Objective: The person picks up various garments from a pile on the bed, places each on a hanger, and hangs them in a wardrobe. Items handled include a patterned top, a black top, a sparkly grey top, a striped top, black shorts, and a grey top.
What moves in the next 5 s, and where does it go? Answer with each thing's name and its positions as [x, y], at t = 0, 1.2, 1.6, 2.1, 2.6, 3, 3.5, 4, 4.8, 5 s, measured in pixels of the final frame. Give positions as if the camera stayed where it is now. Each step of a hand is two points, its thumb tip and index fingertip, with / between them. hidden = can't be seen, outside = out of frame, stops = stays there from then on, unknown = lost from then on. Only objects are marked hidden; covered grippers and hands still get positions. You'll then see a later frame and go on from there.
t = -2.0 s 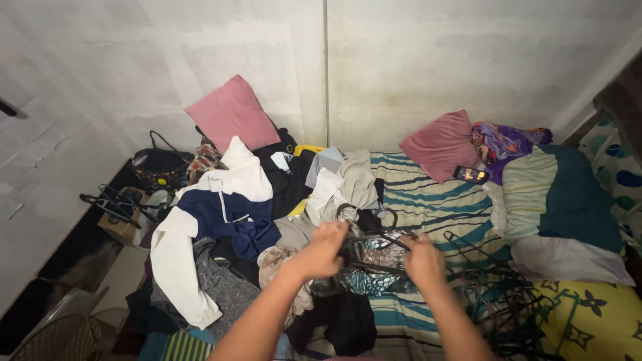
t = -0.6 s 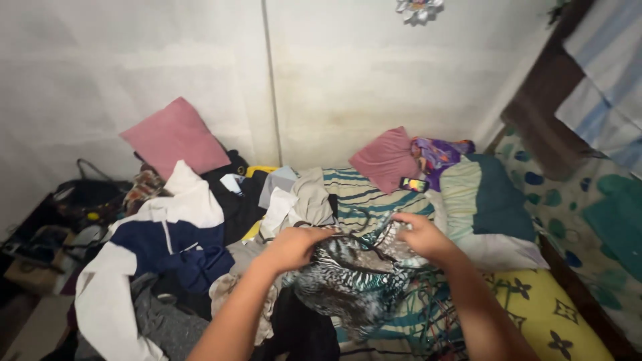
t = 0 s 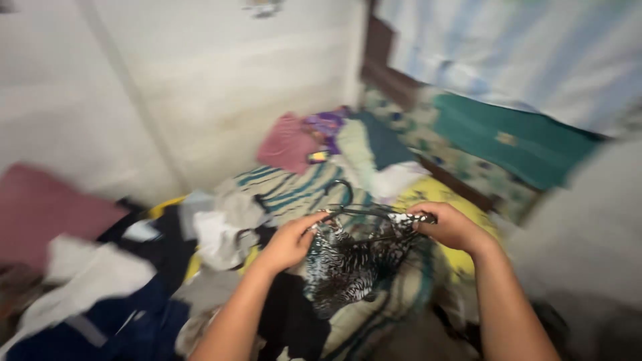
animal-print patterned top: [354, 263] outside outside outside outside outside outside outside hidden hidden
black plastic hanger: [363, 213] outside outside outside outside hidden hidden hidden hidden hidden
left hand: [314, 233]/[326, 214] outside outside outside outside outside outside outside outside [530, 275]/[511, 253]
right hand: [415, 229]/[408, 214] outside outside outside outside unknown

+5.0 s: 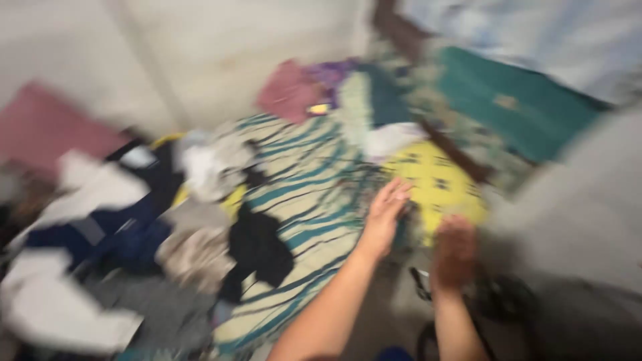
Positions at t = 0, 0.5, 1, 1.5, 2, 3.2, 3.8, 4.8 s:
black top: [257, 251] [257, 251] [235, 230] [239, 220] [227, 217] [190, 139] [216, 140] [214, 170]
green plastic hanger: hidden [344, 196] [344, 196] [322, 197] [235, 163] [188, 5] [251, 41] [140, 67]
left hand: [401, 195]/[400, 178] [267, 217]/[264, 215] [254, 235]/[246, 235] [244, 211]/[235, 212] [174, 187]/[173, 191] [117, 184]/[119, 184] [99, 147]/[104, 136] [177, 176]/[168, 168]
right hand: [446, 230]/[451, 219] [308, 221]/[307, 217] [324, 209]/[327, 201] [312, 197]/[311, 198] [231, 181]/[231, 181] outside [229, 19]/[230, 23] [149, 62]/[148, 65]

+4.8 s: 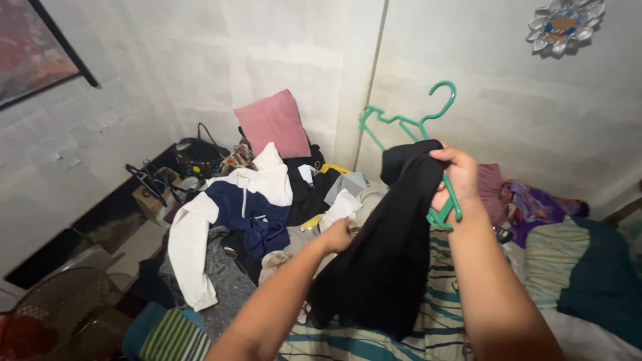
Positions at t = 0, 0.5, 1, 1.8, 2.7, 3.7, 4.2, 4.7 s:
black top: [386, 251] [430, 258] [399, 268] [320, 257] [327, 269] [379, 254] [400, 264] outside
green plastic hanger: [413, 145] [462, 168] [511, 214] [405, 267] [379, 248] [401, 199] [472, 239] outside
left hand: [357, 235]/[355, 223] [400, 276]/[412, 267] [347, 212]/[345, 212] [339, 196]/[327, 192] [367, 208]/[367, 204] [379, 192]/[373, 181] [453, 237]/[450, 224] outside
right hand: [437, 152]/[434, 154] [496, 173]/[490, 176] [491, 220]/[490, 210] [425, 283]/[404, 253] [374, 251]/[352, 237] [460, 225]/[449, 220] [506, 294]/[498, 251] outside

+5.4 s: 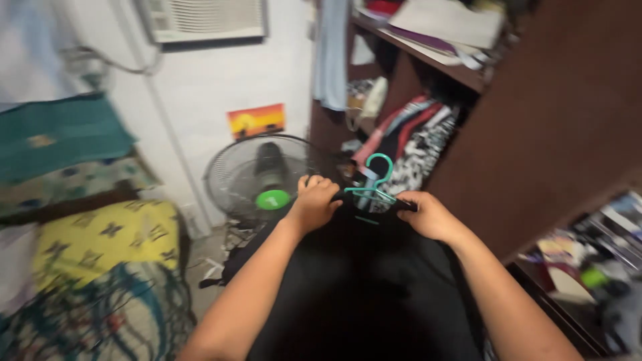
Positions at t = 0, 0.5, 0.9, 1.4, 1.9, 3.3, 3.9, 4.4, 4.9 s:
black top: [366, 291] [423, 226] [431, 184] [427, 171] [438, 163] hidden hidden hidden hidden
green plastic hanger: [371, 196] [452, 159] [465, 137] [472, 119] [471, 121] hidden hidden hidden hidden
left hand: [339, 204]/[337, 191] [421, 165]/[430, 139] [443, 159]/[455, 150] [433, 135]/[434, 133] [431, 137]/[432, 135] outside outside unknown
right hand: [398, 214]/[393, 206] [460, 179]/[457, 179] [447, 151]/[447, 150] [462, 122]/[464, 122] [458, 133]/[464, 131] [79, 359]/outside outside unknown

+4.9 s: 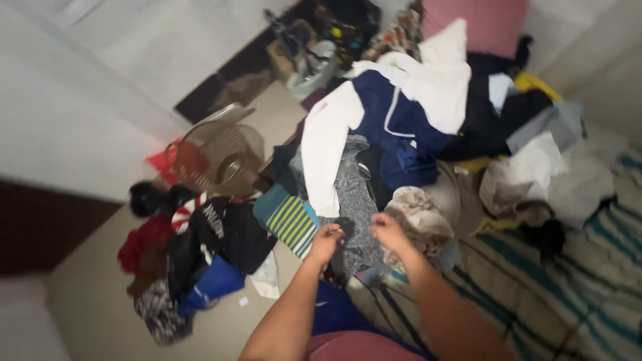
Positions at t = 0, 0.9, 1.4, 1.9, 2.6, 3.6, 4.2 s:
sparkly grey top: [353, 211] [420, 235] [517, 337] outside outside outside outside
left hand: [338, 227]/[337, 223] [387, 274]/[383, 246] outside/[525, 328] [550, 283]/[566, 261] outside outside outside
right hand: [369, 224]/[368, 214] [481, 236]/[470, 221] outside outside outside outside outside

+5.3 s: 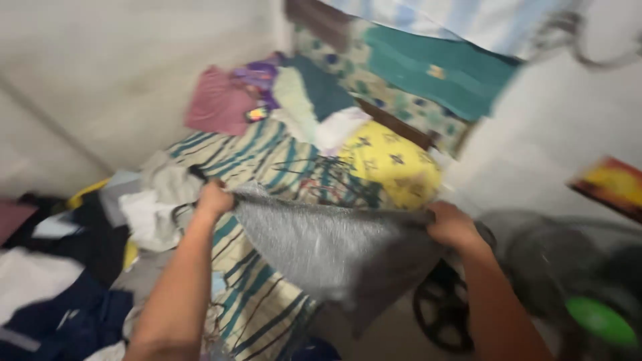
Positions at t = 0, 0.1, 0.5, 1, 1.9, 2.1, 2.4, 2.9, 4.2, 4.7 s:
sparkly grey top: [336, 251] [326, 231] [277, 162] [277, 196] [255, 177] [255, 178] [259, 190] [267, 193] [251, 261] [196, 301]
thin grey metal hanger: hidden hidden hidden hidden [323, 178] [321, 177] [326, 177] [274, 202] [236, 193] [206, 134]
left hand: [232, 195]/[224, 186] [205, 186]/[201, 183] [170, 183]/[166, 173] [249, 213]/[253, 214] [252, 208]/[252, 211] [246, 213]/[246, 216] [241, 226]/[238, 232] [234, 213]/[228, 220] [178, 246]/[168, 246] [154, 276]/[126, 244]
right hand: [430, 231]/[425, 212] [417, 194]/[414, 183] [357, 103]/[350, 99] [310, 176]/[306, 172] [331, 194]/[334, 191] [334, 189]/[336, 193] [340, 180]/[340, 177] [302, 196]/[291, 197] [246, 172]/[232, 170] [230, 258]/[221, 260]

